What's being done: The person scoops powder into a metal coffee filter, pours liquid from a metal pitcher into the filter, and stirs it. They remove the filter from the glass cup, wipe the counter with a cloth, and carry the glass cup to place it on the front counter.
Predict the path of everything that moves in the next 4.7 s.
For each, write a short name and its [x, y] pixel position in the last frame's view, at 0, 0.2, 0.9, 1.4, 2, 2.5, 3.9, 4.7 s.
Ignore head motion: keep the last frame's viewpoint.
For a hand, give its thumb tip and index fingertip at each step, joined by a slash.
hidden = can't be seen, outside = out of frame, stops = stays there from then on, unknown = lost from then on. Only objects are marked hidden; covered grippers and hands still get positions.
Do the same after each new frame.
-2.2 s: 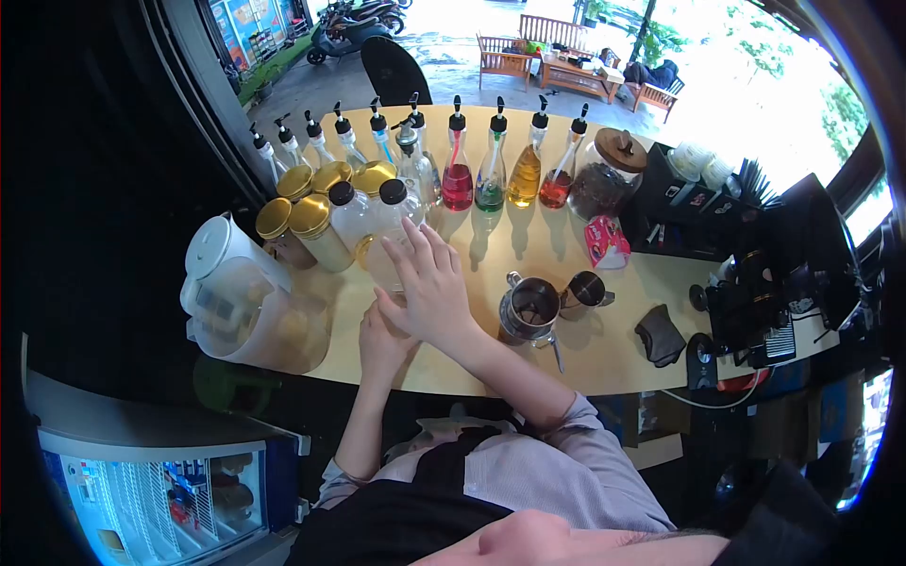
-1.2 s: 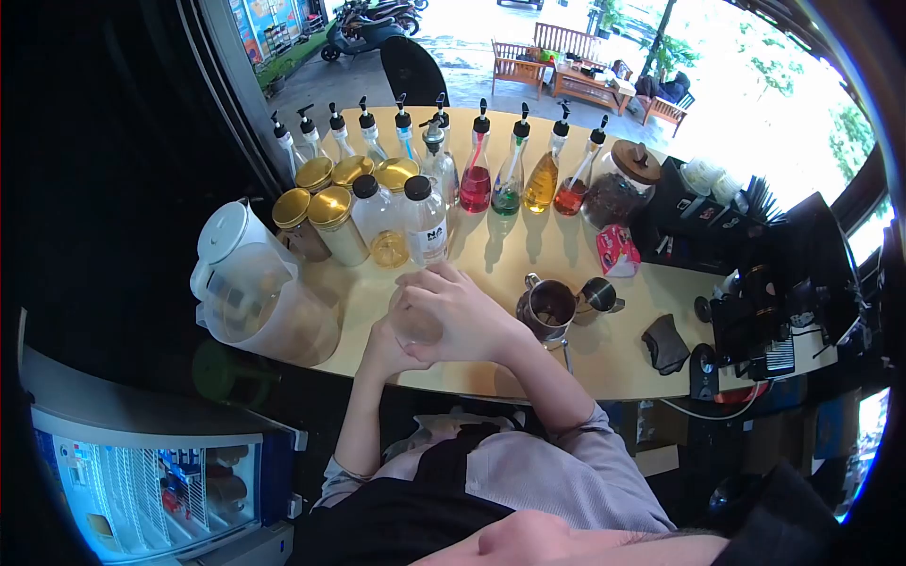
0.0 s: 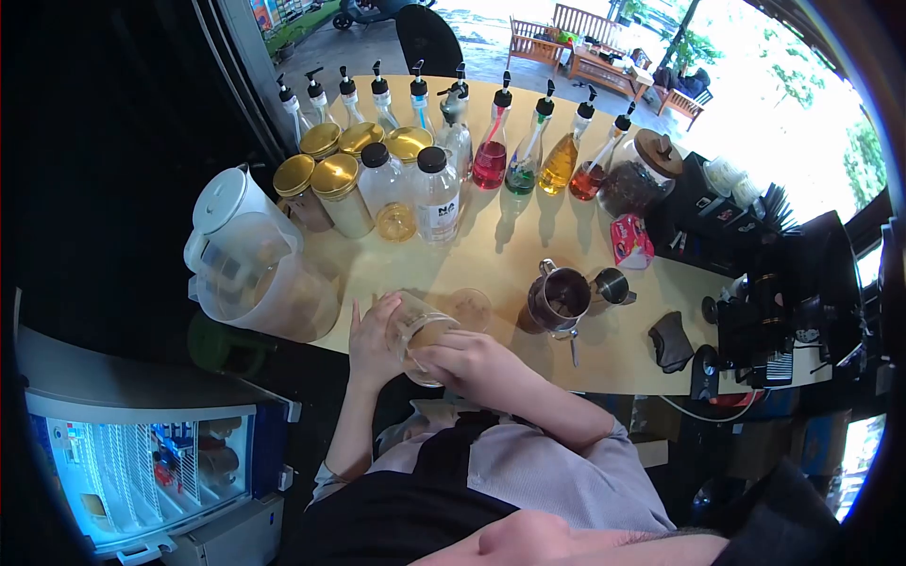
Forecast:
clear plastic powder jar: [419, 334] [428, 336] [430, 330] [458, 320] [477, 308] [477, 302] [480, 296] [469, 320]
white plastic spoon: [407, 337] [415, 337] [446, 336] [514, 316] [542, 308] [538, 303] [604, 299] [591, 323]
left hand: [424, 348]/[398, 300] [426, 346]/[410, 307] [434, 346]/[398, 302] [466, 343]/[427, 290] [473, 338]/[443, 280] [472, 336]/[442, 276] [483, 330]/[461, 272] [473, 344]/[450, 284]
right hand: [438, 370]/[429, 362] [440, 367]/[432, 360] [477, 335]/[480, 326] [559, 325]/[563, 319] [590, 316]/[594, 313] [593, 310]/[599, 308] [648, 314]/[656, 317] [650, 333]/[669, 333]

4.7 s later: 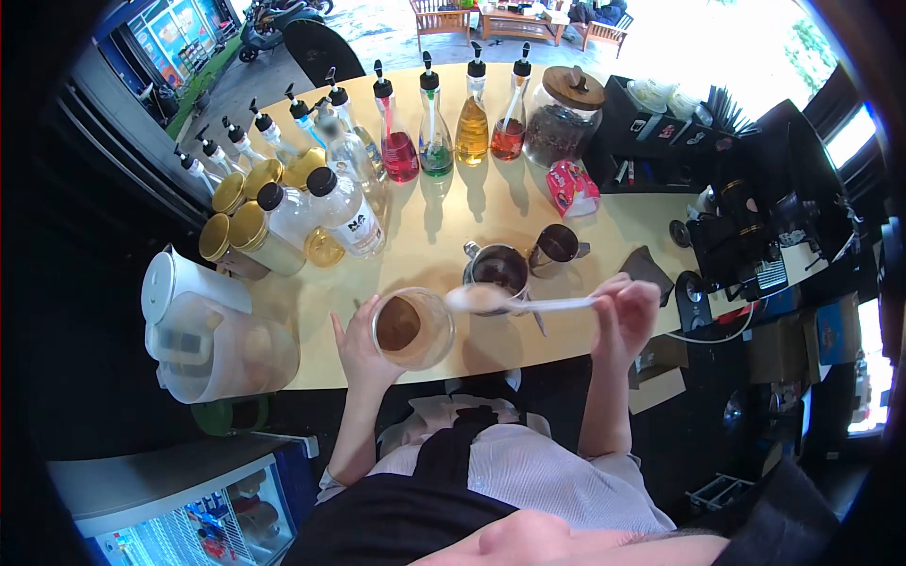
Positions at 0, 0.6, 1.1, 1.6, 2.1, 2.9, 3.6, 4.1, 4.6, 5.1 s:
clear plastic powder jar: [411, 327] [349, 339] [328, 347] [351, 342] [348, 338] [358, 331] [367, 311] [368, 276] stops
translucent round jar lid: [407, 316] [407, 316] [394, 297] [345, 341] [348, 331] [346, 328] [355, 298] [357, 263] stops
white plastic spoon: [524, 304] [377, 354] hidden hidden hidden hidden hidden hidden hidden hidden
small metal pitcher: [553, 248] [553, 248] [553, 248] [553, 248] [553, 248] [553, 248] [553, 248] [553, 248] [558, 250] [562, 228]
left hand: [423, 350]/[378, 299] [387, 355]/[330, 321] [368, 369]/[315, 337] [388, 356]/[351, 317] [342, 349]/[349, 306] [385, 349]/[364, 313] [400, 329]/[374, 300] [409, 324]/[331, 324] [509, 312]/[485, 281] [506, 311]/[484, 286]
right hand: [595, 297]/[620, 291] [418, 336]/[415, 329] [382, 320]/[386, 272] [354, 382]/[325, 354] [332, 364]/[322, 328] [353, 371]/[336, 308] [370, 374]/[358, 329] [611, 241]/[614, 236] [582, 229]/[579, 249] [576, 194]/[582, 219]

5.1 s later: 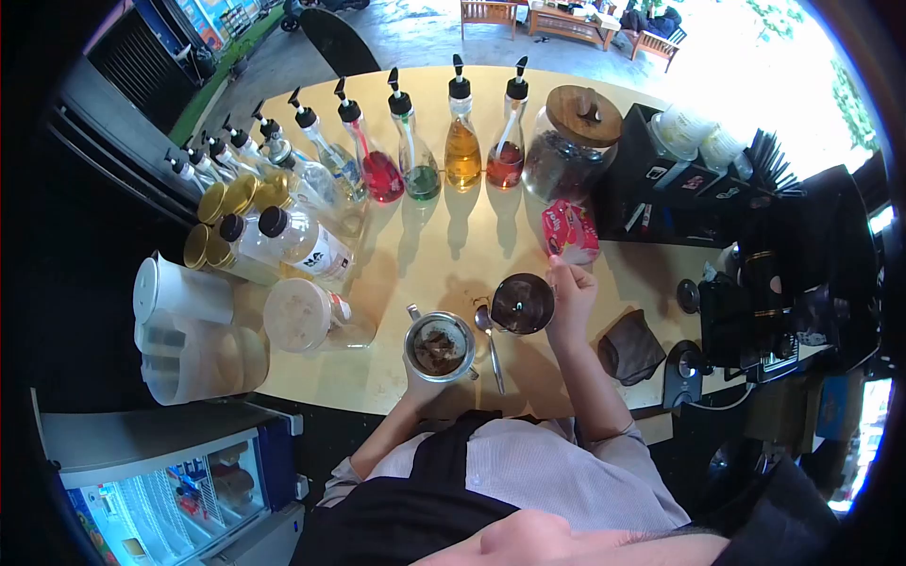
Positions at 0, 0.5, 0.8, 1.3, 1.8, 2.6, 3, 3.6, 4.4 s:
small metal pitcher: [522, 303] [495, 311] [487, 308] [479, 307] [474, 305] [466, 304] [462, 307] [460, 311] [463, 304]
right hand: [554, 258]/[554, 290] [526, 251]/[539, 289] [520, 248]/[525, 285] [510, 247]/[527, 283] [509, 250]/[509, 282] [499, 247]/[517, 281] [492, 250]/[514, 281] [491, 255]/[512, 289] [494, 249]/[518, 283]

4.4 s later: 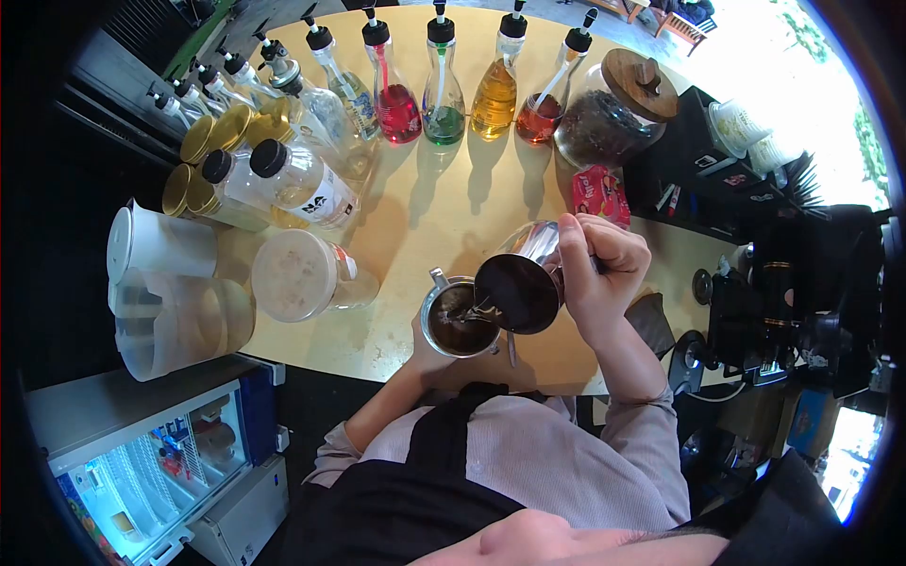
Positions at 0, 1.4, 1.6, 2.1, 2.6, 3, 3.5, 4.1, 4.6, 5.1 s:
small metal pitcher: [522, 283] [556, 264] stops
metal spoon: [511, 347] [511, 347] [511, 347] [519, 313] [529, 316] [585, 333] [520, 314] [509, 309] [502, 319] [498, 319]
right hand: [559, 218]/[581, 262] [597, 240]/[589, 253] [622, 271]/[617, 276] [517, 328]/[528, 329] [531, 330]/[534, 320] [578, 307]/[587, 298] [538, 329]/[541, 323] [526, 334]/[525, 328] [522, 344]/[520, 339] [524, 344]/[513, 341]

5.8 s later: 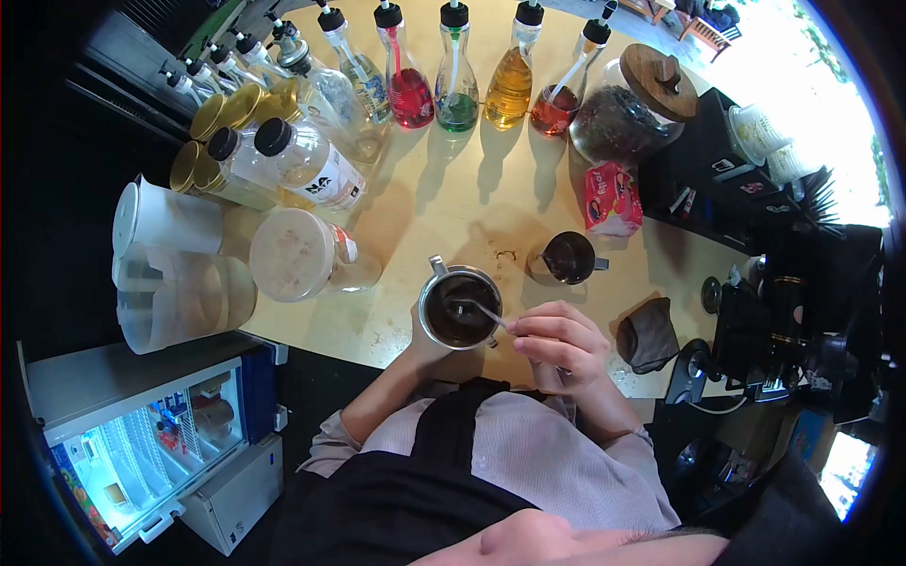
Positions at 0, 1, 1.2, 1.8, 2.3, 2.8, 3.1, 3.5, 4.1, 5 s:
right hand: [526, 344]/[514, 340] [522, 342]/[508, 336] [524, 341]/[513, 335] [520, 342]/[506, 345] [515, 347]/[509, 347] [507, 356]/[505, 357] [509, 363]/[500, 363] [521, 354]/[515, 354] [515, 348]/[508, 349] [513, 349]/[502, 350]

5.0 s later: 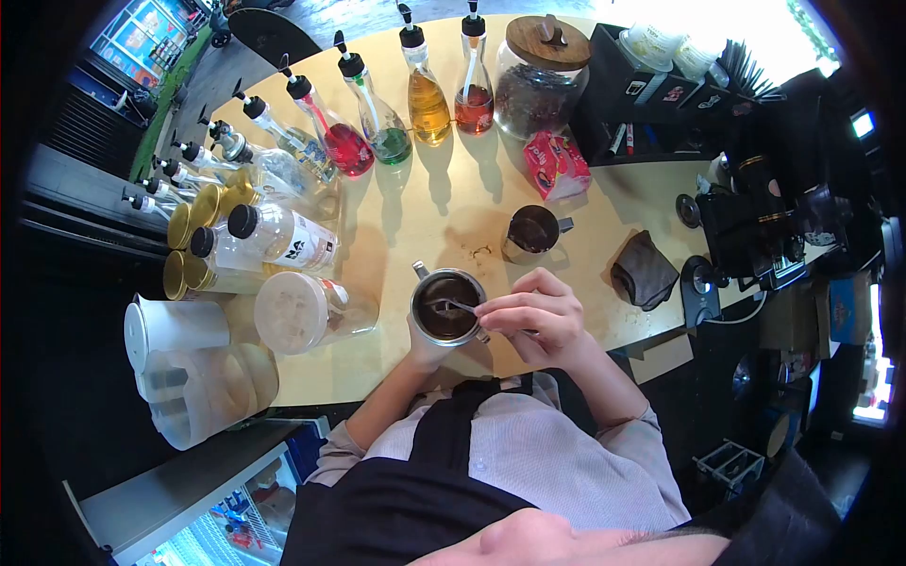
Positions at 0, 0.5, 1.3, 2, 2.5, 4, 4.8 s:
metal coffee filter on glass cup: [449, 306] [450, 306] [451, 308] [451, 308] [451, 309] [455, 297] [463, 289]
metal spoon: [467, 307] [470, 299] [473, 306] [478, 333] [478, 293] [557, 290] [516, 327]
right hand: [500, 320]/[488, 323] [502, 321]/[486, 322] [501, 331]/[487, 332] [507, 351]/[496, 352] [516, 315]/[511, 313] [605, 306]/[604, 290] [511, 322]/[524, 293]

